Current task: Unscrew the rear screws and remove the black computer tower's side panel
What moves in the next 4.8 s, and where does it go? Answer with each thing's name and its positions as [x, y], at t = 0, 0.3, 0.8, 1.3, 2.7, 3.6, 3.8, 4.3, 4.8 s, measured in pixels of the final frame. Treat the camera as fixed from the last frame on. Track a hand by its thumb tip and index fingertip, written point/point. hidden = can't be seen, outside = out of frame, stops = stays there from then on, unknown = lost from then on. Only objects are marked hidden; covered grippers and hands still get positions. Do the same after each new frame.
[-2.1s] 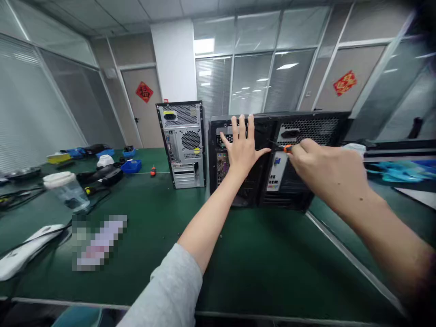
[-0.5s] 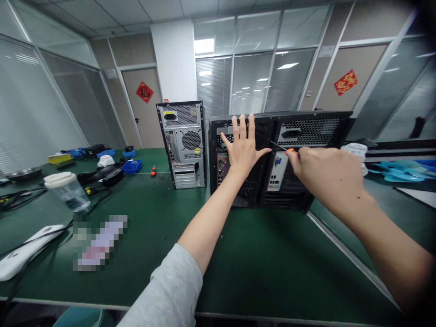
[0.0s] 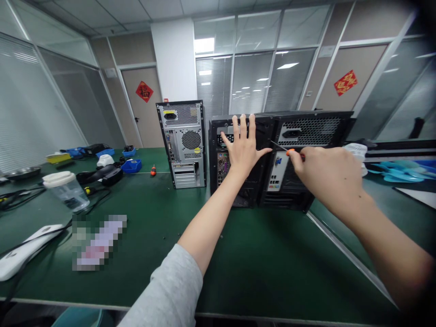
right hand: [294, 154]/[304, 163] [293, 153]/[303, 162] [289, 160]/[302, 154] [309, 157]/[303, 158] [311, 150]/[311, 165] [309, 152]/[308, 164] [309, 152]/[309, 165] [299, 156]/[309, 166] [295, 156]/[306, 165]

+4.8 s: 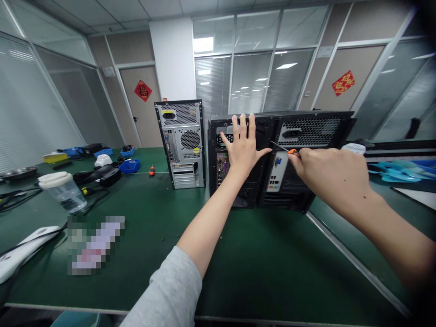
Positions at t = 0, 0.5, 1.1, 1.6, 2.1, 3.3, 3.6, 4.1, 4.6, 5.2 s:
right hand: [295, 156]/[307, 166] [293, 155]/[303, 164] [290, 155]/[300, 172] [289, 155]/[295, 172] [289, 155]/[292, 167] [292, 156]/[291, 163] [292, 158]/[292, 162] [292, 157]/[297, 165] [292, 169]/[299, 163] [305, 152]/[307, 154]

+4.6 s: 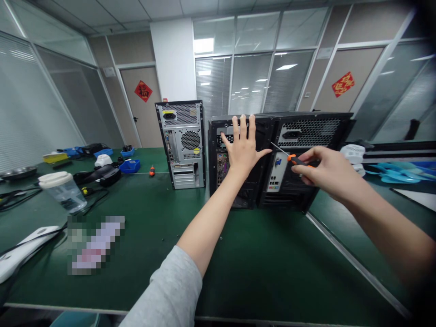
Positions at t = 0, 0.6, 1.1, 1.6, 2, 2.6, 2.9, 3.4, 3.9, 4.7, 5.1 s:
orange and black screwdriver: [293, 158] [295, 149] [294, 150] [292, 150] [292, 150] [292, 151] [292, 151] [292, 152] [292, 153] [292, 156] [293, 159]
right hand: [292, 170]/[299, 164] [305, 152]/[306, 155] [308, 153]/[309, 158] [308, 153]/[310, 165] [309, 153]/[309, 164] [312, 158]/[308, 165] [307, 160]/[307, 165] [296, 157]/[303, 167] [294, 155]/[300, 165] [290, 157]/[291, 169] [291, 157]/[289, 164]

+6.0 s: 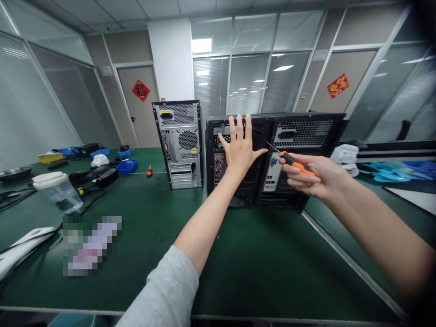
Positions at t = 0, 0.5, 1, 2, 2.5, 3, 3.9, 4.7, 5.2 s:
orange and black screwdriver: [288, 158] [286, 155] [285, 153] [284, 159] [289, 154] [287, 150] [284, 150] stops
right hand: [286, 159]/[286, 161] [285, 159]/[288, 160] [284, 158]/[290, 157] [278, 168]/[293, 161] [297, 163]/[295, 164] [297, 156]/[295, 163] [296, 159]/[293, 164] [301, 158]/[293, 170] [301, 159]/[294, 167]

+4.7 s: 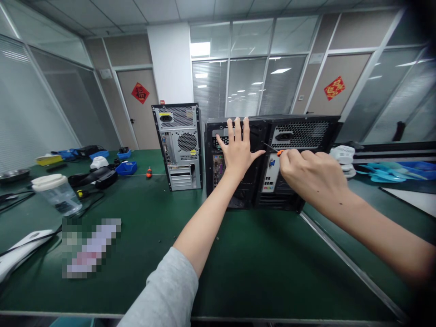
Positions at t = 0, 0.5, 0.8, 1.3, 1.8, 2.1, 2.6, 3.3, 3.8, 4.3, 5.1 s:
right hand: [297, 160]/[290, 171] [297, 161]/[291, 169] [297, 161]/[292, 167] [295, 162]/[293, 165] [286, 160]/[293, 168] [285, 158]/[288, 169] [285, 158]/[286, 172] [295, 158]/[290, 159] [292, 154]/[285, 166] [291, 154]/[285, 166] [294, 155]/[288, 162]

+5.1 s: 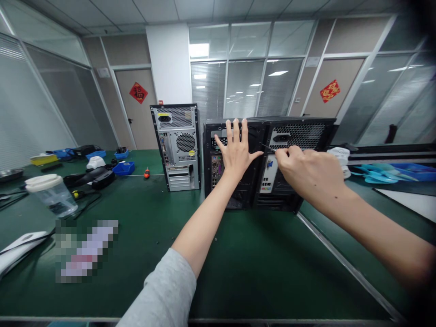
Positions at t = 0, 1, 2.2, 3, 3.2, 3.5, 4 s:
orange and black screwdriver: [277, 152] [279, 154] [287, 160] [280, 156] [279, 155] [280, 159] [280, 163]
right hand: [292, 156]/[285, 163] [281, 156]/[287, 164] [283, 159]/[284, 161] [278, 159]/[290, 161] [276, 159]/[288, 160] [277, 157]/[286, 164] [275, 172]/[282, 165]

